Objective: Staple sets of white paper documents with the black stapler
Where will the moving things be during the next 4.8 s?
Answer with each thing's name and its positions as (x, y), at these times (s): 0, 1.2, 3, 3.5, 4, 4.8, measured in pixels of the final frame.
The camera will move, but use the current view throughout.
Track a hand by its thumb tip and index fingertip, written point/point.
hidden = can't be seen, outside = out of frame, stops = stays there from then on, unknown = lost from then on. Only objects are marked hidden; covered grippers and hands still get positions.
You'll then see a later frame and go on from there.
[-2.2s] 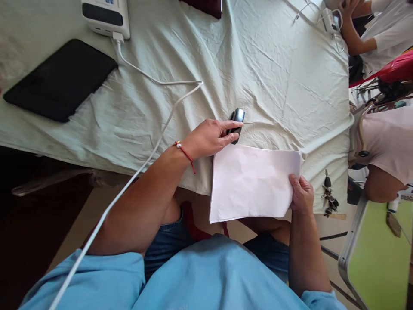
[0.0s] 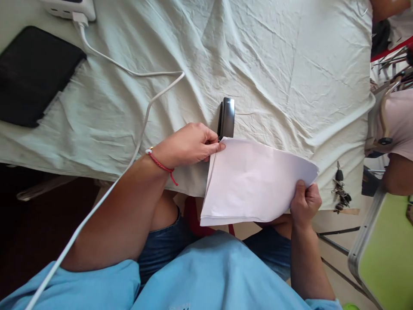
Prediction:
stack of white paper sheets: (256, 182) (254, 190) (259, 194) (260, 193) (259, 190) (260, 187)
left hand: (223, 148)/(210, 158) (222, 153)/(210, 157) (216, 156)/(210, 160) (213, 153)/(212, 158) (217, 151)/(215, 156) (215, 150)/(216, 153)

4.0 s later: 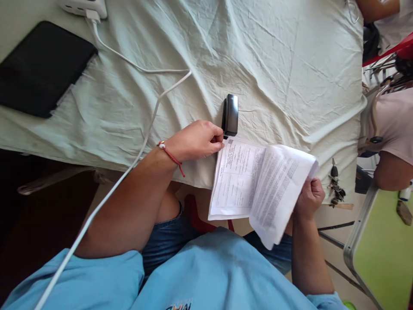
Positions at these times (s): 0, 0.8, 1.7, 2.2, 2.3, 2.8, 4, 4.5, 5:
stack of white paper sheets: (260, 183) (260, 181) (261, 183) (261, 186) (260, 187) (259, 185) hidden (282, 197) (273, 166)
left hand: (220, 145)/(219, 150) (218, 144)/(219, 147) (227, 159)/(220, 151) (236, 141)/(228, 154) (237, 144)/(227, 154) (234, 163)/(232, 152) (244, 149)/(235, 157) (244, 130)/(236, 159) (250, 147)/(245, 144)

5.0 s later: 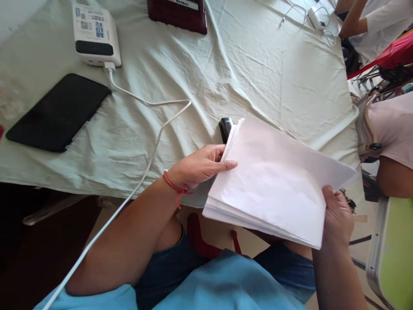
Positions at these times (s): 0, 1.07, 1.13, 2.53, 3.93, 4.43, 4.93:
stack of white paper sheets: (274, 183) (271, 189) (267, 189) (251, 190) (257, 188) (275, 180) (288, 176)
left hand: (248, 168)/(244, 163) (257, 163)/(248, 152) (259, 163)/(250, 149) (255, 160)/(240, 175) (261, 170)/(242, 180) (262, 153)/(257, 166) (260, 171)/(248, 177)
right hand: (319, 184)/(323, 191) (292, 185)/(291, 187) (288, 186)/(286, 187) (271, 152)/(265, 142) (298, 171)/(299, 166) (300, 191)/(298, 190) (308, 185)/(305, 188)

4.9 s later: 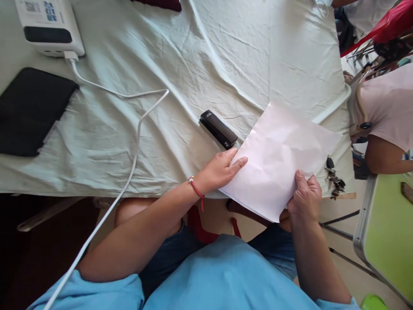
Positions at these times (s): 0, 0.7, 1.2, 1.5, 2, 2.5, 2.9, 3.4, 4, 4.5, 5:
stack of white paper sheets: (277, 162) (276, 162) (276, 161) (275, 161) (274, 160) (275, 161) (275, 162) (269, 175) (261, 184) stops
left hand: (248, 159)/(237, 166) (245, 183)/(256, 157) (245, 177)/(257, 167) (246, 173)/(255, 170) (238, 174)/(244, 176) (241, 169)/(245, 174) (243, 169)/(249, 146) (267, 169)/(260, 170) (252, 148)/(250, 156) (239, 150)/(244, 145) (233, 150)/(235, 155)
right hand: (297, 169)/(295, 172) (294, 166)/(297, 168) (293, 166)/(296, 166) (292, 166)/(294, 166) (293, 165)/(295, 166) (292, 167)/(294, 165) (292, 167)/(294, 165) (291, 178)/(289, 173) (283, 184)/(278, 179) (285, 181)/(282, 179) (288, 174)/(285, 180)

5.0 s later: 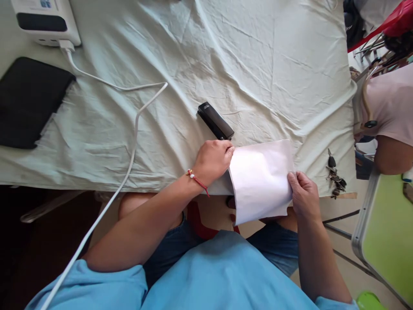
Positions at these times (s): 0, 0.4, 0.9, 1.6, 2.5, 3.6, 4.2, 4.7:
black stapler: (216, 122) (216, 122) (229, 113) (217, 121) (212, 106) stops
stack of white paper sheets: (261, 180) (254, 177) (255, 173) (254, 177) (254, 176) (246, 169) stops
left hand: (233, 147)/(235, 152) (219, 141)/(219, 147) (229, 139)/(235, 123) (222, 130)/(233, 133) (223, 124)/(230, 124) (206, 131)/(208, 134) (205, 136)/(206, 142) (205, 133)/(207, 136)
right hand: (288, 172)/(285, 178) (279, 168)/(277, 171) (279, 162)/(277, 162) (279, 164)/(277, 165) (279, 164)/(278, 166) (272, 152)/(272, 154) (276, 151)/(274, 153) (273, 149)/(273, 153)

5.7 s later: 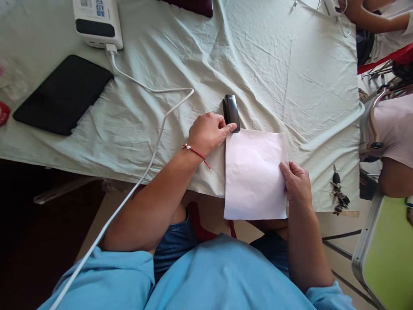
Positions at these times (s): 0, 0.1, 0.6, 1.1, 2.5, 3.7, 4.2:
stack of white paper sheets: (256, 175) (255, 175) (254, 173) (245, 177) stops
left hand: (234, 127)/(224, 135) (234, 126)/(225, 133) (236, 115)/(227, 121) (227, 135)/(224, 135) (211, 139)/(204, 145) stops
right hand: (280, 163)/(278, 167) (279, 164)/(278, 168) (278, 162)/(277, 168) (272, 169)/(270, 175) unknown

